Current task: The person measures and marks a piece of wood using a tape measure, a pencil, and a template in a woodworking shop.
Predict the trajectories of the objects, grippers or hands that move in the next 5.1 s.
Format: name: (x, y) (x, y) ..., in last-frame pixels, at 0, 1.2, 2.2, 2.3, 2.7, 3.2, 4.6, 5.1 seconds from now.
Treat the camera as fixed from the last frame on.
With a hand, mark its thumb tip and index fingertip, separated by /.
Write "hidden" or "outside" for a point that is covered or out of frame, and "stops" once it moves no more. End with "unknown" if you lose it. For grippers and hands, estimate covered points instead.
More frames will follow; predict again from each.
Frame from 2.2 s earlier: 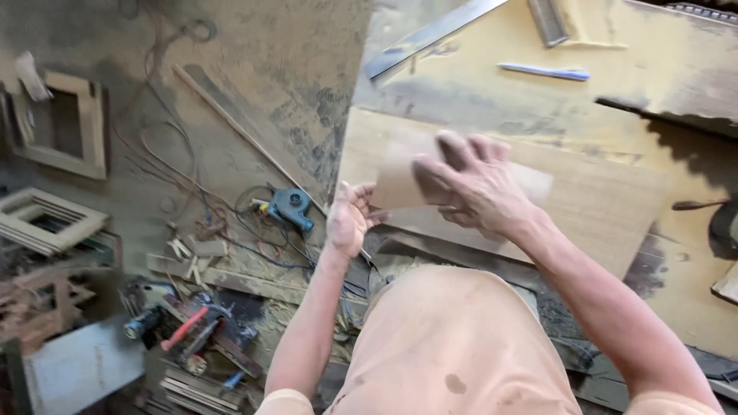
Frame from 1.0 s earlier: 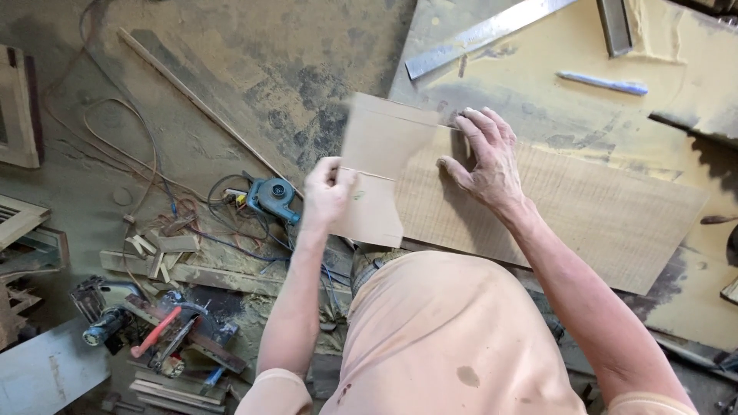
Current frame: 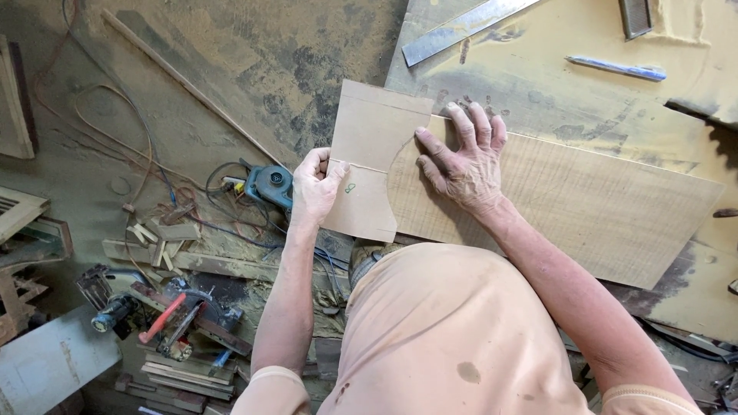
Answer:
left hand: (348, 163)/(340, 156) (359, 175)/(335, 140) stops

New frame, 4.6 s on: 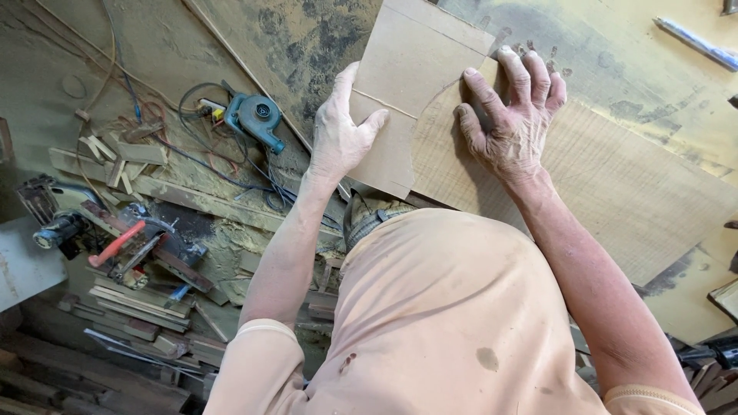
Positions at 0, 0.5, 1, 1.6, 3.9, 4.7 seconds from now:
brown cardboard template: (401, 92) (401, 92) (512, 162) (531, 177) outside (420, 228)
left hand: (384, 116)/(359, 65) (383, 115)/(361, 64) (467, 188)/(460, 133) (524, 259)/(528, 262) outside (377, 236)/(393, 212)
right hand: (463, 104)/(469, 76) (465, 111)/(469, 76) (565, 165)/(571, 143) (660, 294)/(708, 244) unknown

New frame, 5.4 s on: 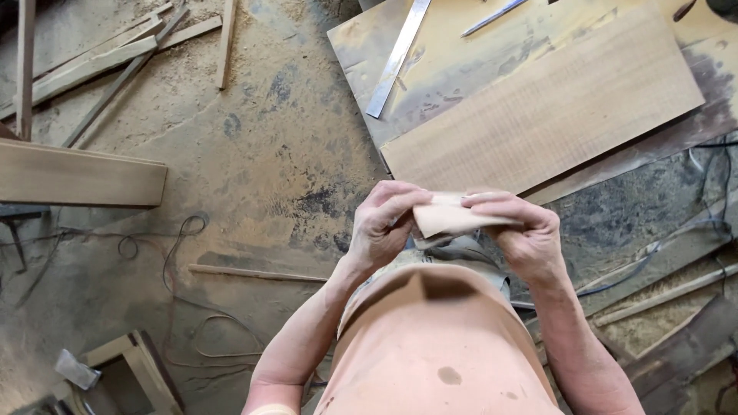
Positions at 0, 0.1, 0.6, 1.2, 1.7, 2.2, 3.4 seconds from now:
brown cardboard template: (452, 218) (455, 188) (457, 181) (472, 197) (468, 181) (500, 154) (731, 252)
left hand: (422, 204)/(429, 197) (418, 195)/(421, 176) (425, 175)/(430, 154) (438, 195)/(442, 185) (440, 173)/(444, 169) (485, 140)/(488, 133) (696, 255)/(677, 258)
right hand: (477, 217)/(475, 207) (478, 203)/(475, 189) (474, 182)/(482, 164) (467, 218)/(476, 204) (472, 202)/(478, 191) (512, 169)/(533, 149) outside

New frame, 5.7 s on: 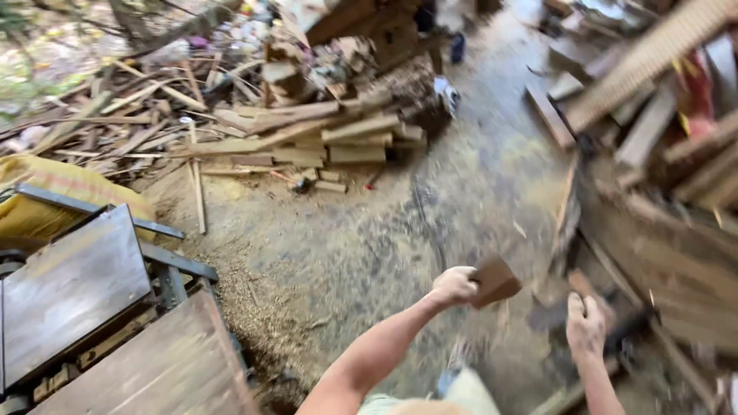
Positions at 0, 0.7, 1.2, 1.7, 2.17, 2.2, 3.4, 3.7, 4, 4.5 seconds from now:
brown cardboard template: (582, 285) (412, 127) (376, 42) (253, 55) (169, 99) (165, 99) (123, 88) (90, 88) (92, 87) (69, 93)
green-handled scissors: hidden hidden hidden hidden hidden hidden (7, 203) (15, 219) outside (48, 122)
left hand: (476, 293)/(482, 290) (457, 122)/(441, 117) (390, 47)/(376, 36) (248, 69)/(242, 69) (162, 107)/(161, 108) (159, 108)/(158, 108) (23, 201)/(27, 205) (33, 214)/(24, 226) (21, 206)/(20, 208) (67, 108)/(65, 112)
right hand: (560, 299)/(568, 289) (407, 124)/(424, 130) (383, 78)/(389, 73) (258, 50)/(256, 49) (183, 102)/(181, 102) (177, 101)/(175, 101) (120, 85)/(127, 87) (88, 85)/(93, 84) (92, 84)/(96, 84) (73, 90)/(74, 89)

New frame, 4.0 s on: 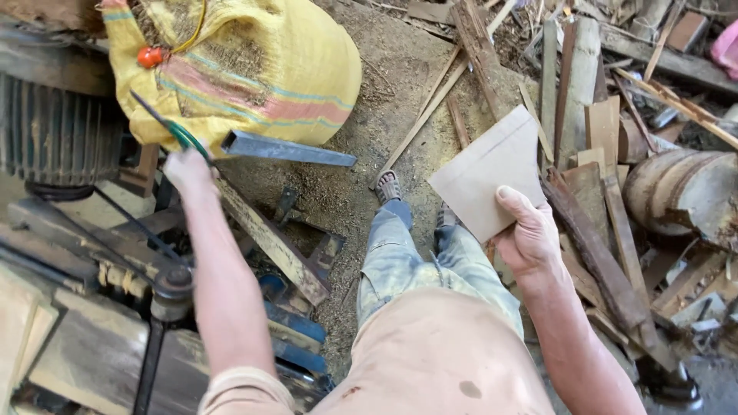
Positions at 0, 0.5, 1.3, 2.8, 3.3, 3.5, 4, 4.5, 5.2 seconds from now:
brown cardboard template: (494, 175) (436, 277) outside outside outside outside outside outside outside
green-handled scissors: (171, 129) (347, 332) outside outside outside outside outside stops
left hand: (209, 147)/(206, 153) (397, 330)/(385, 329) outside outside outside outside outside stops
right hand: (498, 193)/(506, 180) (447, 290)/(451, 278) outside outside outside outside outside outside outside

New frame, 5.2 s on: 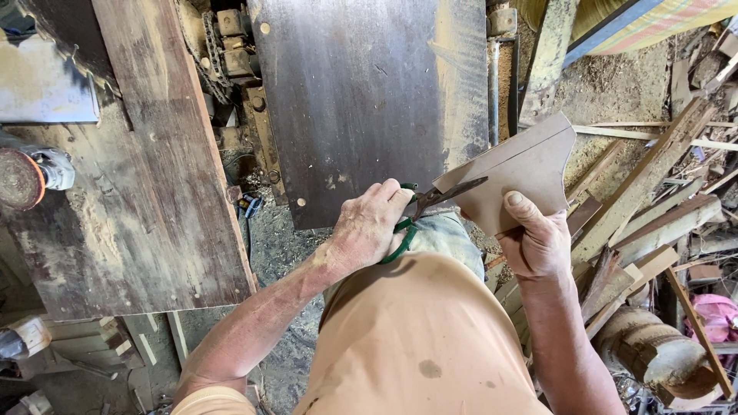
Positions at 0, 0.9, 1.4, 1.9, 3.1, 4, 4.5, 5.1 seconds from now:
brown cardboard template: (515, 173) (514, 172) (514, 171) (520, 173) (496, 176) (500, 174) (503, 170) (498, 164)
green-handled scissors: (423, 201) (424, 200) (426, 203) (433, 196) (427, 199) (434, 197) (434, 193) (433, 189)
left hand: (402, 230)/(405, 207) (404, 231)/(407, 207) (406, 231)/(406, 213) (407, 202)/(412, 177) (405, 225)/(411, 205) (417, 221)/(418, 199) (418, 218)/(419, 186) (412, 215)/(416, 183)
right hand: (505, 185)/(522, 169) (504, 183)/(522, 167) (505, 182)/(520, 168) (509, 185)/(522, 172) (493, 189)/(504, 174) (494, 185)/(502, 175) (495, 178)/(503, 167) (492, 179)/(497, 170)

